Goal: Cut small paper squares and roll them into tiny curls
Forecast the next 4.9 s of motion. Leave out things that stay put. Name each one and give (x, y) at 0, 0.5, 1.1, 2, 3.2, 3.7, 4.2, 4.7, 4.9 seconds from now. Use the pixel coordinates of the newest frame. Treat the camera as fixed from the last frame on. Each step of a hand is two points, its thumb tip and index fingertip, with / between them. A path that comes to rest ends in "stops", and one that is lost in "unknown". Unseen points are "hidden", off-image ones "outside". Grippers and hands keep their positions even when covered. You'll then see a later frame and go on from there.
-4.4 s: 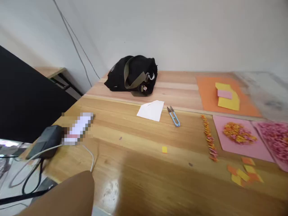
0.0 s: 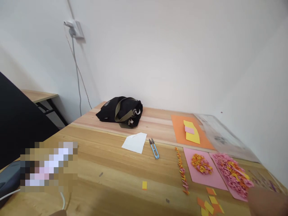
blue-handled thread snips: (154, 149) (154, 149) (153, 148) (155, 158) (157, 167) (153, 157) (149, 160) (167, 135) (180, 138)
small yellow and orange paper square: (144, 185) (144, 185) (144, 185) (148, 182) (147, 185) (147, 184) (144, 175) (161, 141) (168, 138)

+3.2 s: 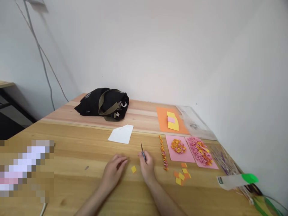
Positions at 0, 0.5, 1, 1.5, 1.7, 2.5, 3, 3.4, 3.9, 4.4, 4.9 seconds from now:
blue-handled thread snips: (144, 154) (139, 146) (136, 148) (152, 125) (163, 126) (154, 129) (145, 139) (142, 144) stops
small yellow and orange paper square: (134, 169) (134, 168) (131, 161) (145, 129) (151, 126) (145, 133) (137, 133) (137, 133) (137, 133) (138, 134) (139, 134)
left hand: (126, 160)/(128, 160) (134, 169)/(133, 167) (132, 161)/(132, 161) (148, 131)/(145, 134) (153, 127)/(151, 128) (145, 133)/(142, 141) (137, 132)/(136, 135) (138, 133)/(136, 134) (136, 132)/(136, 134) (137, 133)/(137, 136) (138, 134)/(138, 137)
right hand: (140, 153)/(139, 158) (140, 153)/(138, 157) (132, 155)/(136, 157) (143, 131)/(148, 129) (150, 127)/(154, 130) (145, 133)/(148, 133) (148, 137)/(144, 141) (144, 140)/(141, 146) (144, 142)/(142, 149) (144, 142)/(141, 147) (144, 142)/(141, 141)

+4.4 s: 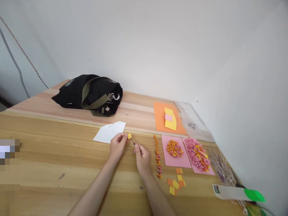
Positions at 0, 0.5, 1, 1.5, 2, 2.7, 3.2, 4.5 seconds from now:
right hand: (136, 145)/(132, 150) (136, 145)/(133, 143) (136, 144)/(133, 143) (135, 145)/(133, 143) (136, 145)/(132, 144) (137, 144)/(133, 147) (137, 144)/(133, 148) (136, 145)/(132, 146)

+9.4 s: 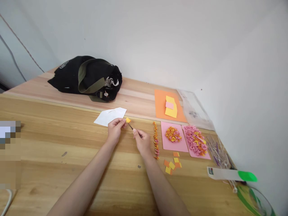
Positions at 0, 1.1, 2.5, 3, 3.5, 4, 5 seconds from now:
blue-handled thread snips: (134, 130) (135, 130) (148, 132) (156, 134) (153, 158) (148, 159) (143, 163)
small yellow and orange paper square: (128, 121) (127, 120) (142, 136) (151, 139) (147, 163) (138, 149) (134, 148)
left hand: (126, 120)/(126, 123) (125, 119)/(125, 123) (145, 140)/(142, 134) (127, 135)/(127, 134) (145, 158)/(141, 161) (138, 150)/(135, 156) (134, 145)/(130, 152)
right hand: (134, 130)/(131, 136) (135, 129)/(134, 138) (143, 134)/(143, 138) (152, 138)/(152, 139) (148, 163)/(150, 165) (148, 165)/(146, 156) (143, 169)/(140, 159)

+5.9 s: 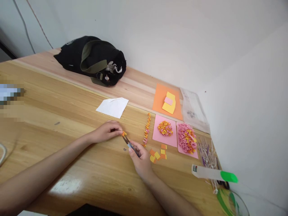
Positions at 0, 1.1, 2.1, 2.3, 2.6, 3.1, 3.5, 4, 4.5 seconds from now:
left hand: (125, 133)/(122, 136) (124, 132)/(122, 135) (123, 130)/(121, 134) (123, 130)/(121, 134) (123, 131)/(121, 134) (124, 133)/(121, 136) (123, 133)/(122, 135) (122, 129)/(117, 133) (123, 132)/(120, 135)

